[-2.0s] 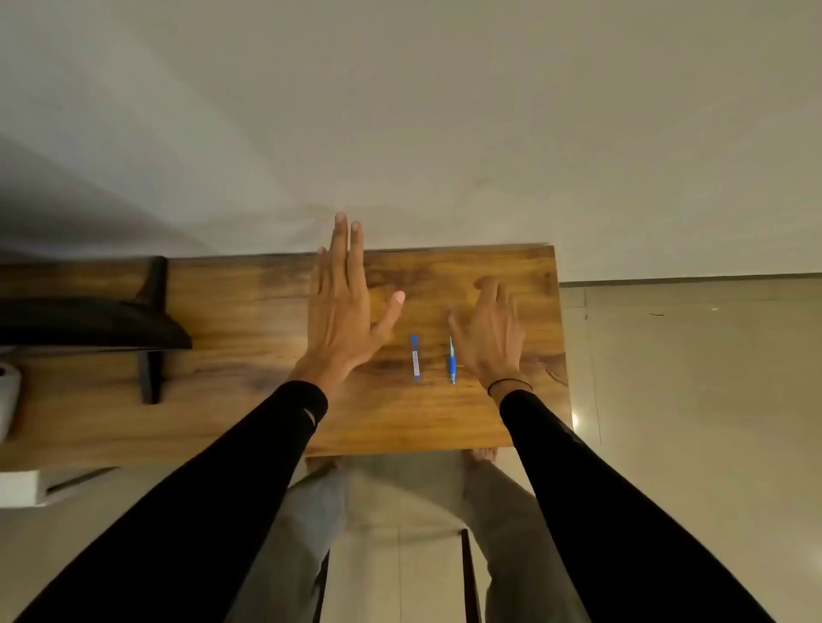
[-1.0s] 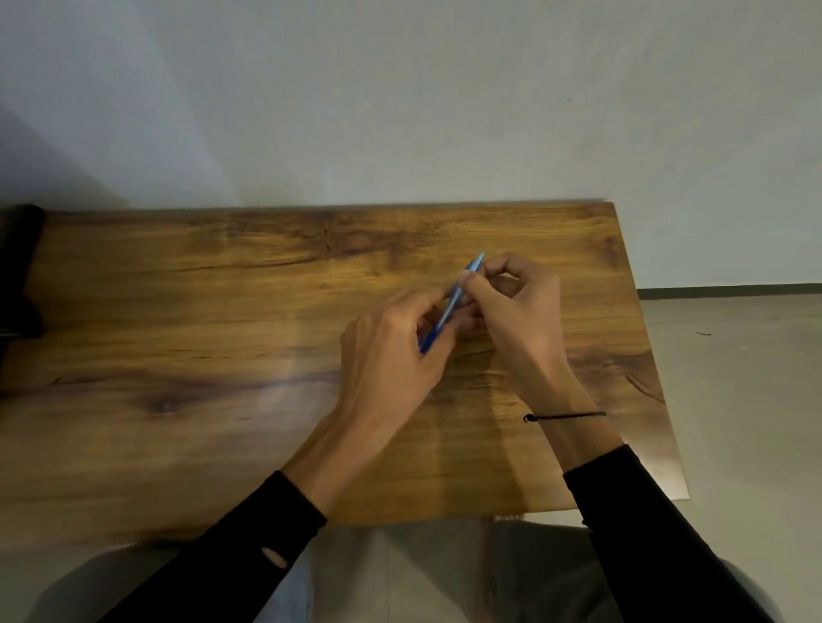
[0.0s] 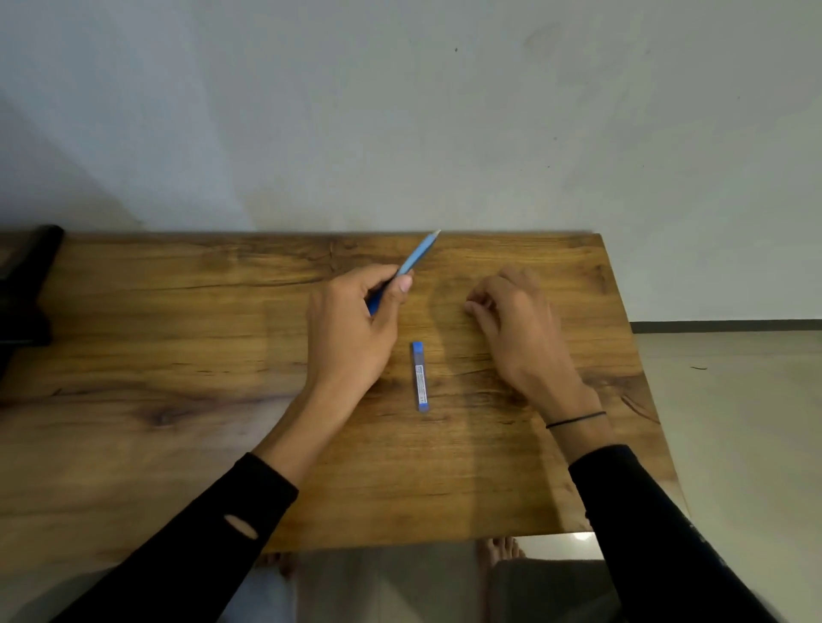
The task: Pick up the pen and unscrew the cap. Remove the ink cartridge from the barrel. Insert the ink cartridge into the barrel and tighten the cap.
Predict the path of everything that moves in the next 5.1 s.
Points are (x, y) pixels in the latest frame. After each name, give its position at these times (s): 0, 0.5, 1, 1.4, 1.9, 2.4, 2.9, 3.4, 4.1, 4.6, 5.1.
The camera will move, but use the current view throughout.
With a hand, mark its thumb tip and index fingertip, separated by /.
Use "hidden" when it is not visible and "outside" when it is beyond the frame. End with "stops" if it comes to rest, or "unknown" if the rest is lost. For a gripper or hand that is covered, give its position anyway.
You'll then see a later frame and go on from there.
blue mechanical pencil: (401, 272) (410, 278) (429, 293) (417, 289) (411, 313) (418, 319) stops
translucent lead refill case: (420, 378) (420, 378) (420, 378) (420, 378) (420, 378) (421, 375) (433, 339) (441, 342) (442, 315) (443, 321) (458, 301)
small blue refill case cap: (417, 346) (417, 346) (417, 346) (417, 346) (417, 346) (417, 346) (418, 316) (415, 333) (411, 356) stops
clear blue pencil end cap: (477, 289) (468, 306) stops
tiny white pencil eraser: (437, 233) (449, 240) (477, 265) (482, 295) (488, 328) stops
left hand: (403, 274)/(410, 272) (410, 279)/(413, 272) (427, 294)/(427, 273) (412, 287)/(416, 277) (401, 310)/(404, 280) (396, 291)/(391, 268) (420, 305)/(421, 313) (402, 301)/(398, 313) (317, 249)/(429, 264) (329, 266)/(469, 271) (329, 262)/(467, 267)
right hand: (472, 307)/(474, 305) (477, 307)/(484, 296) (483, 263)/(481, 261) (495, 286)/(496, 298) (497, 293)/(503, 298) (405, 370)/(436, 367) (420, 338)/(443, 336) (434, 339)/(455, 341) (441, 323)/(447, 314) (478, 321)/(459, 317) (485, 302)/(475, 295)

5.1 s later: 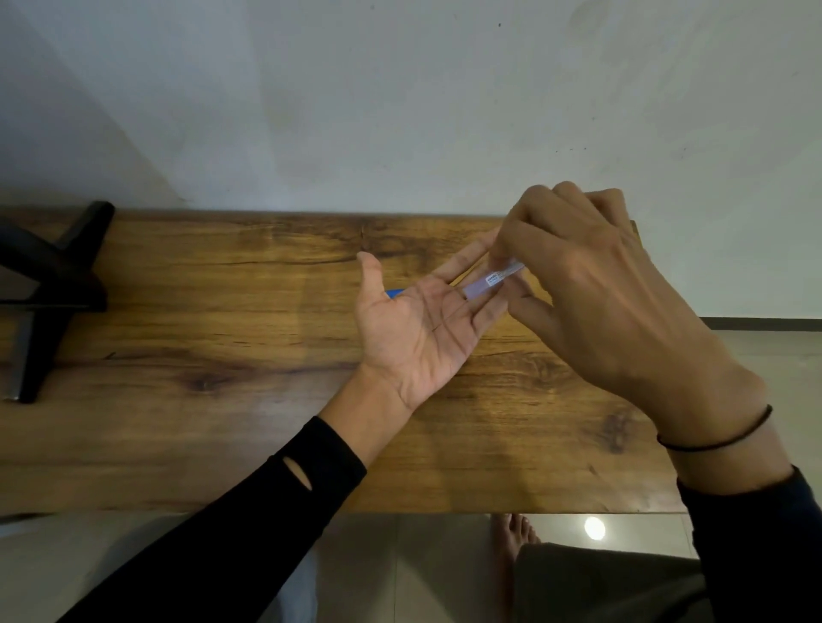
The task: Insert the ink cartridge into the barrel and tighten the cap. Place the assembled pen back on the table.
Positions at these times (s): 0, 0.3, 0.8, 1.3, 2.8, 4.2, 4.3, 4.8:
blue mechanical pencil: (396, 293) (396, 293) (396, 293) (396, 293) (396, 293) (487, 274) stops
translucent lead refill case: (492, 279) (551, 245) (496, 362) (491, 367) stops
thin pencil lead: (451, 331) (447, 329) (421, 312) (423, 312) (557, 188) (525, 197) (524, 198) (505, 221)
left hand: (365, 239)/(501, 247) (363, 232)/(500, 240) (324, 221)/(462, 213) (334, 222)/(471, 219) (455, 285)/(453, 260) (496, 261)/(493, 247) stops
right hand: (519, 280)/(511, 272) (563, 256)/(556, 242) (496, 366)/(492, 359) (508, 302)/(504, 295) (551, 205)/(550, 207) (534, 189)/(533, 195) (531, 192)/(534, 198) (518, 206)/(523, 201)

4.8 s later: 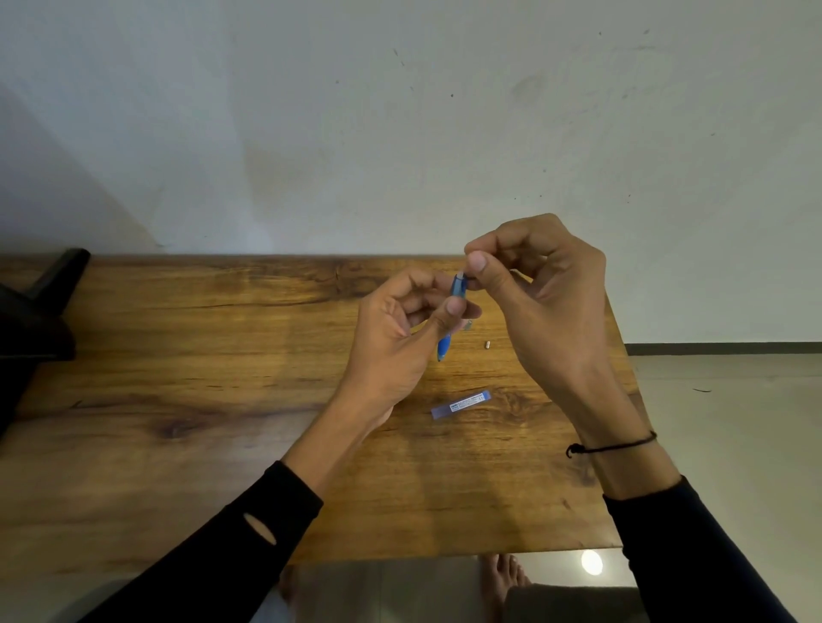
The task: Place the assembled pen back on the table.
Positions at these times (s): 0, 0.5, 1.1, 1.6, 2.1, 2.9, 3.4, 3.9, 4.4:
blue mechanical pencil: (451, 316) (444, 308) (439, 309) (445, 313) (449, 311) (441, 302) (427, 291) (412, 295) (396, 285)
tiny white pencil eraser: (488, 344) (489, 342) (474, 268) (457, 266) (466, 273) (452, 265) (444, 260) (434, 252) (417, 240)
left hand: (457, 304)/(454, 290) (454, 294)/(449, 281) (451, 296)/(449, 283) (456, 299)/(455, 283) (459, 304)/(454, 293) (457, 306)/(447, 292) (445, 289)/(437, 277) (439, 279)/(431, 268) (422, 273)/(413, 261)
right hand: (475, 253)/(479, 250) (492, 340)/(492, 337) (478, 267)/(486, 260) (464, 265)/(466, 259) (478, 273)/(469, 268) (467, 285)/(467, 279) (479, 323)/(470, 299) (470, 338)/(437, 322) (433, 359)/(408, 338)

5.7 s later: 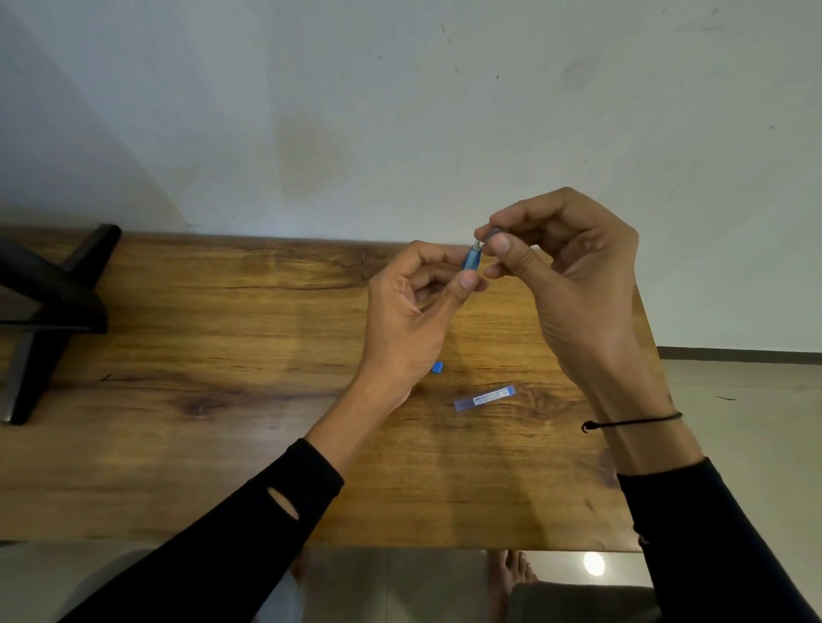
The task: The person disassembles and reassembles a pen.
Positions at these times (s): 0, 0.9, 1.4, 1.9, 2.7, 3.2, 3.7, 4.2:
blue mechanical pencil: (467, 270) (471, 274) (475, 275) (522, 228) hidden hidden hidden outside
clear blue pencil end cap: (492, 234) (483, 248) (488, 255) (567, 146) hidden hidden hidden hidden
left hand: (472, 275)/(466, 260) (475, 279)/(468, 266) (473, 283)/(469, 272) (460, 235)/(478, 243) (439, 124)/(477, 172) (442, 133)/(478, 180) (444, 142)/(479, 185) (451, 145)/(490, 192)
right hand: (493, 238)/(502, 219) (486, 249)/(490, 233) (491, 262)/(493, 252) (555, 171)/(534, 179) unknown

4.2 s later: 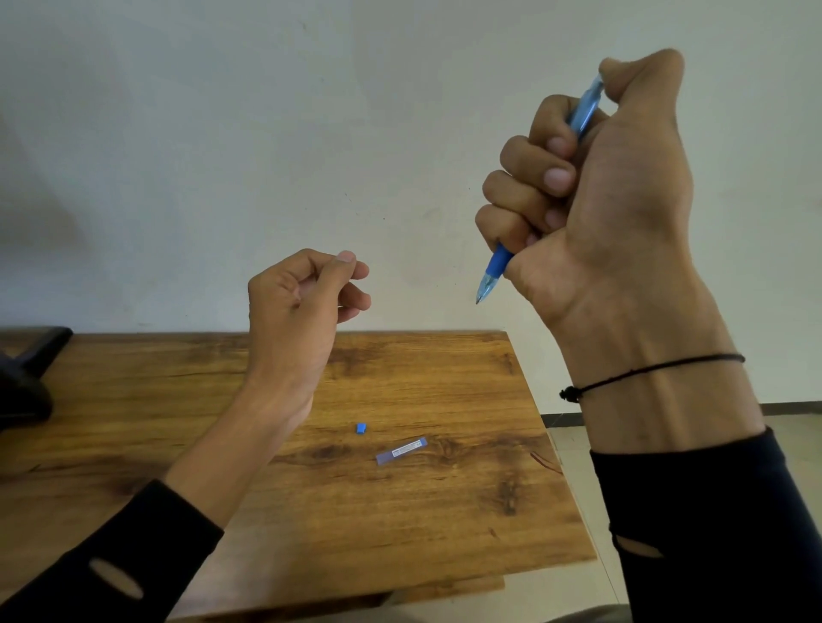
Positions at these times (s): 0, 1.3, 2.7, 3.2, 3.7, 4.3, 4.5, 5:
blue mechanical pencil: (539, 190) (531, 194) (528, 201) (434, 321) (425, 363) (439, 407) (439, 400) (439, 400)
translucent lead refill case: (402, 450) (402, 450) (402, 450) (402, 450) (402, 450) (412, 434) (379, 398) (343, 361)
clear blue pencil end cap: (598, 82) (596, 91) (586, 101) (461, 256) (412, 317) (429, 370) stops
left hand: (344, 255)/(365, 278) (340, 254)/(361, 275) (351, 265)/(365, 279) (430, 324)/(435, 333) (433, 384)/(419, 396) (422, 429)/(411, 428) (394, 401)/(393, 398) (349, 366)/(349, 365)
right hand: (594, 77)/(584, 155) (594, 81)/(578, 160) (588, 95)/(561, 160) (439, 240)/(427, 266) (414, 349)/(431, 347) (422, 391)/(444, 378) (431, 372)/(448, 365) (367, 421)/(363, 407)

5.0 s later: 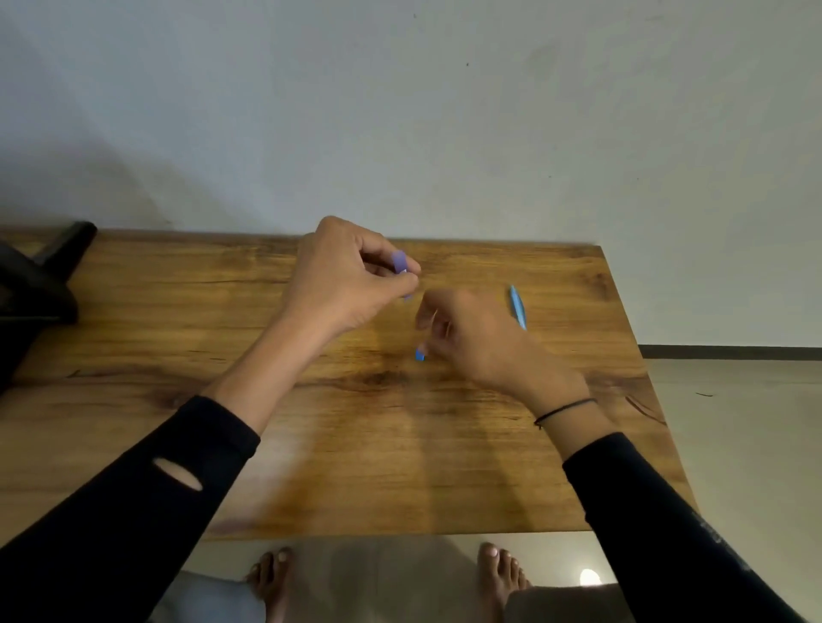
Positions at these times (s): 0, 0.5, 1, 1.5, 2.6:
translucent lead refill case: (402, 274) (409, 285) (425, 291) (432, 291) (455, 336)
small blue refill case cap: (420, 355) (428, 313) (438, 260) (440, 276) (450, 305)
left hand: (409, 280)/(408, 279) (427, 274)/(432, 283) (438, 287)/(442, 299) (445, 296)/(441, 305) (418, 314)/(419, 321)
right hand: (427, 347)/(422, 330) (454, 313)/(448, 307) (445, 267)/(450, 258) (451, 281)/(458, 277) (452, 387)/(451, 308)

